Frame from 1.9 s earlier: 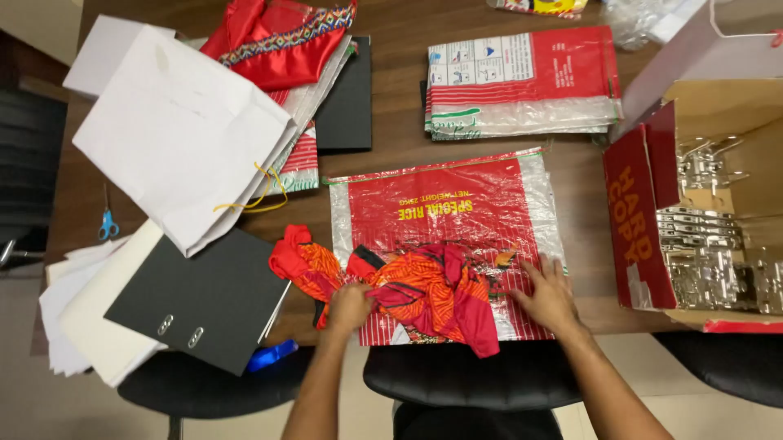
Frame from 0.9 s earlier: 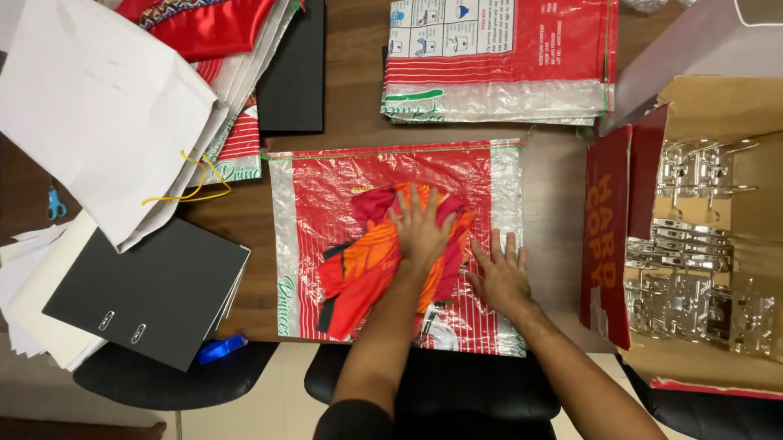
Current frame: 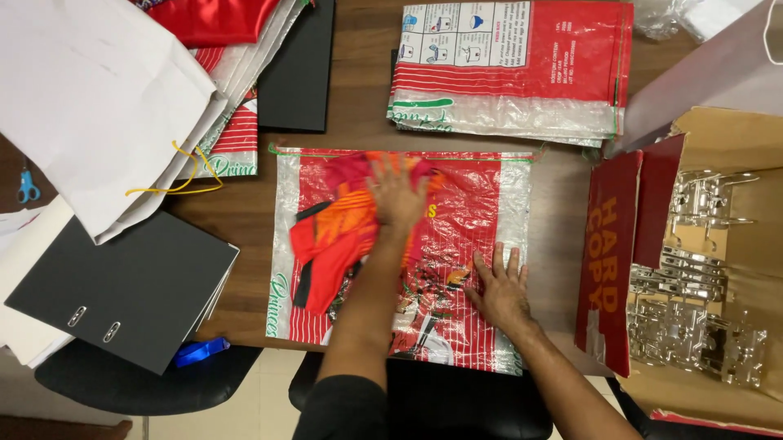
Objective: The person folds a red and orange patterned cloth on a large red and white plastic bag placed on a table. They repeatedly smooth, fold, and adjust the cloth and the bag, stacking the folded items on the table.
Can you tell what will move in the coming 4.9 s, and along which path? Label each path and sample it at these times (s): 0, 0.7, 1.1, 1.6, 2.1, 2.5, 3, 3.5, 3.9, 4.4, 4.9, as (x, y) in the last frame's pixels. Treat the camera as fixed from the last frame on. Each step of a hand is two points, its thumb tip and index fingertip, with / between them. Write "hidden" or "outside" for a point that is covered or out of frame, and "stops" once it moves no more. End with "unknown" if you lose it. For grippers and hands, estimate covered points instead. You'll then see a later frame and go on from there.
red and orange patterned cloth: (361, 222) (320, 256) (317, 278) (321, 233) (292, 219) (326, 262) (329, 228) (304, 249) (279, 280) (302, 303) (350, 309)
red and white plastic rice sack: (401, 257) (407, 261) (416, 276) (412, 269) (402, 265) (407, 265) (401, 258) (397, 249) stops
left hand: (426, 177)/(398, 151) (378, 239)/(356, 208) (370, 268)/(352, 234) (383, 212)/(364, 178) (338, 184)/(318, 159) (387, 275)/(389, 238) (390, 221)/(381, 189) (361, 237)/(351, 206) (336, 277)/(327, 243) (355, 312)/(352, 276) (412, 321)/(407, 281)
right hand: (462, 290)/(477, 251) (470, 293)/(481, 254) (418, 272)/(429, 218) (403, 276)/(416, 218) (398, 272)/(411, 214) (407, 268)/(412, 214) (398, 265)/(412, 208) (393, 259)/(410, 200) stops

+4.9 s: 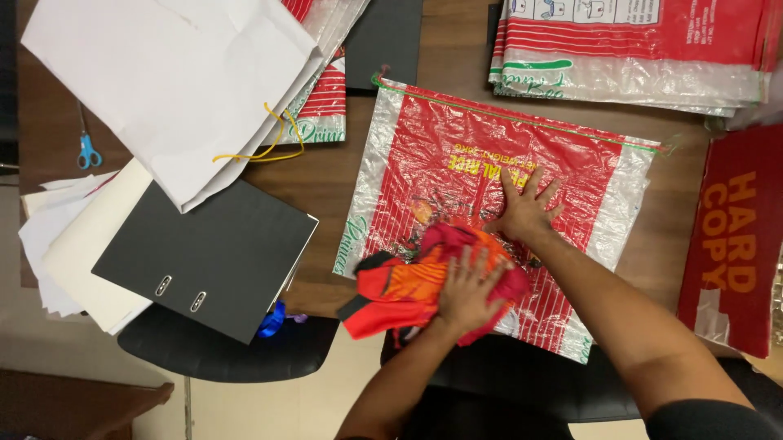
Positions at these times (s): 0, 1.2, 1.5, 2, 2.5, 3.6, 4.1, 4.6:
red and orange patterned cloth: (433, 285) (405, 261) (484, 275) (456, 291) (462, 275) (509, 288) (499, 301) (478, 275)
red and white plastic rice sack: (489, 215) (473, 205) (476, 211) (483, 221) (485, 227) (474, 218) (469, 225) (477, 235)
left hand: (503, 298)/(498, 256) (463, 235)/(440, 203) (568, 278)/(557, 237) (517, 296)/(511, 257) (523, 250)/(501, 216) (573, 320)/(591, 283) (558, 315)/(573, 286) (517, 235)/(495, 214)
right hand: (481, 234)/(506, 169) (570, 260)/(575, 225) (580, 255)/(579, 226) (577, 273)/(589, 234) (559, 321)/(588, 263) (576, 244)/(578, 222) (574, 262)/(578, 229) (547, 289)/(563, 256)

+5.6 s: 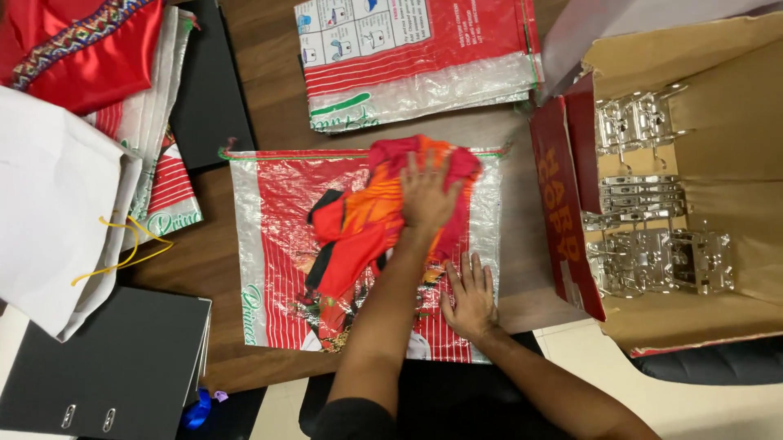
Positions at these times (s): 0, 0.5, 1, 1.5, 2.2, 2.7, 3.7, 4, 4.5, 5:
red and orange patterned cloth: (391, 210) (356, 231) (407, 247) (339, 337) (329, 382) (215, 422) (258, 396) (257, 399) (277, 397) (324, 344)
red and white plastic rice sack: (367, 252) (360, 266) (366, 268) (379, 279) (391, 285) (399, 280) (383, 285) (389, 263) (390, 256) (393, 248)
left hand: (462, 181)/(447, 151) (407, 192)/(379, 168) (481, 259)/(480, 221) (388, 315)/(366, 288) (344, 363)/(341, 348) (171, 424)/(168, 409) (224, 377)/(231, 364) (222, 376)/(233, 362) (260, 369)/(272, 353) (352, 329)/(334, 296)
right hand: (443, 294)/(451, 261) (444, 297)/(446, 262) (445, 296)/(450, 270) (447, 296)/(449, 263) (431, 344)/(424, 323) (436, 356)/(428, 336) (397, 294)/(405, 257) (403, 344)/(408, 304) (404, 339)/(410, 299) (406, 337)/(410, 298)

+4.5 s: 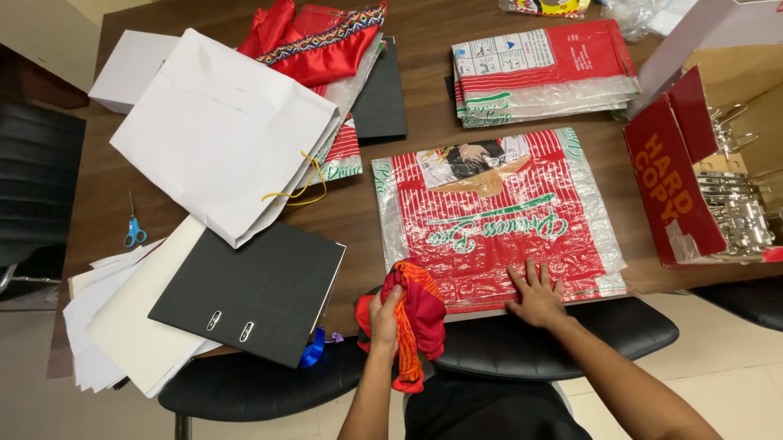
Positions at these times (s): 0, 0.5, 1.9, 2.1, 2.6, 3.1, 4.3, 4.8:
red and orange patterned cloth: (406, 320) (460, 263) (449, 204) (411, 205) (456, 209) (411, 235) (425, 265) (459, 289)
red and white plastic rice sack: (495, 222) (499, 215) (487, 218) (486, 219) (483, 224) (484, 227) (486, 223) (474, 225)
left hand: (397, 287)/(404, 278) (492, 244)/(473, 219) (484, 179)/(470, 161) (419, 164)/(394, 155) (496, 185)/(477, 165) (421, 196)/(394, 185) (439, 230)/(414, 215) (497, 284)/(480, 251)
right hand: (505, 304)/(511, 265) (509, 299)/(513, 261) (523, 260)/(514, 220) (522, 260)/(513, 220) (528, 261)/(513, 226) (520, 264)/(512, 225) (520, 273)/(511, 227) (517, 276)/(516, 242)

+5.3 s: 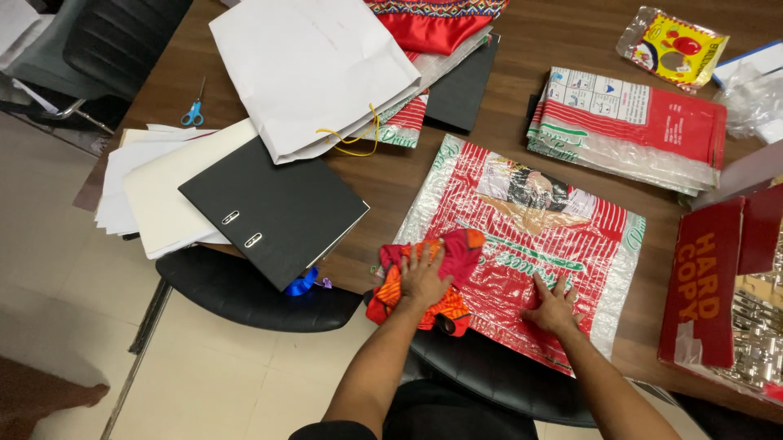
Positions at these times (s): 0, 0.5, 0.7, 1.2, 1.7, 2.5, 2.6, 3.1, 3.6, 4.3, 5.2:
red and orange patterned cloth: (423, 281) (421, 276) (426, 276) (516, 292) (487, 262) (517, 240) (506, 216) (566, 215) (555, 237) (559, 269) (535, 311)
left hand: (454, 279)/(444, 247) (444, 269)/(430, 238) (450, 269)/(435, 239) (559, 306)/(558, 276) (512, 244)/(497, 221) (544, 224)/(536, 200) (525, 200)/(511, 177) (615, 214)/(610, 187) (599, 241)/(597, 212) (611, 272)/(605, 244) (605, 338)/(609, 309)
right hand: (517, 317)/(534, 272) (556, 311)/(571, 277) (562, 317)/(577, 277) (573, 306)/(584, 265) (571, 304)/(583, 264) (573, 306)/(583, 266) (576, 305)/(585, 266) (577, 303)/(586, 274) (574, 310)/(583, 271) (576, 314)/(584, 280) (595, 270)/(618, 245)

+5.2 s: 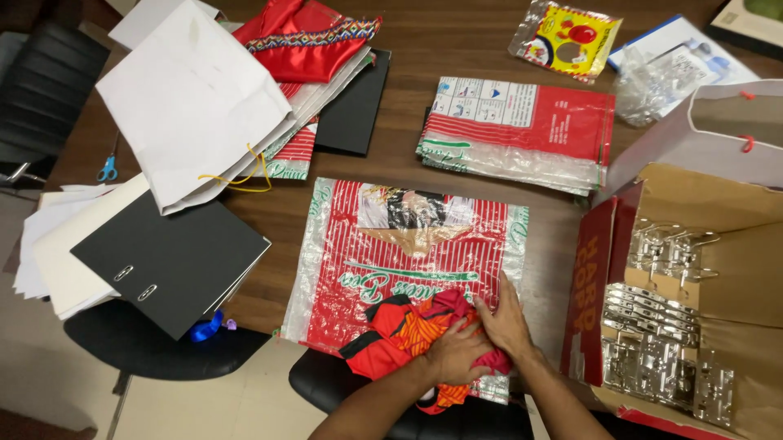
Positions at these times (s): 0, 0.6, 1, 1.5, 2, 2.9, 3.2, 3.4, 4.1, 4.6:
red and orange patterned cloth: (422, 346) (344, 323) (307, 302) (308, 309) stops
red and white plastic rice sack: (409, 284) (412, 279) (426, 279) (429, 280) (365, 211) (427, 332) (448, 259) (430, 308) (446, 298) (425, 287)
left hand: (488, 371)/(495, 338) (374, 320)/(363, 295) (324, 295)/(305, 275) (317, 289)/(306, 263) (290, 175)/(253, 97) (303, 273)/(314, 265) (318, 234)/(321, 214) (304, 236)/(303, 224) (345, 278)/(346, 279) (340, 270)/(344, 257)
right hand: (475, 298)/(503, 268) (464, 309)/(486, 280) (496, 318)/(529, 309) (514, 334)/(528, 323) (460, 333)/(458, 318) (545, 362)/(548, 337) (561, 334)/(583, 322) (565, 366)/(582, 356) (495, 359)/(498, 353) (484, 341)/(512, 347)

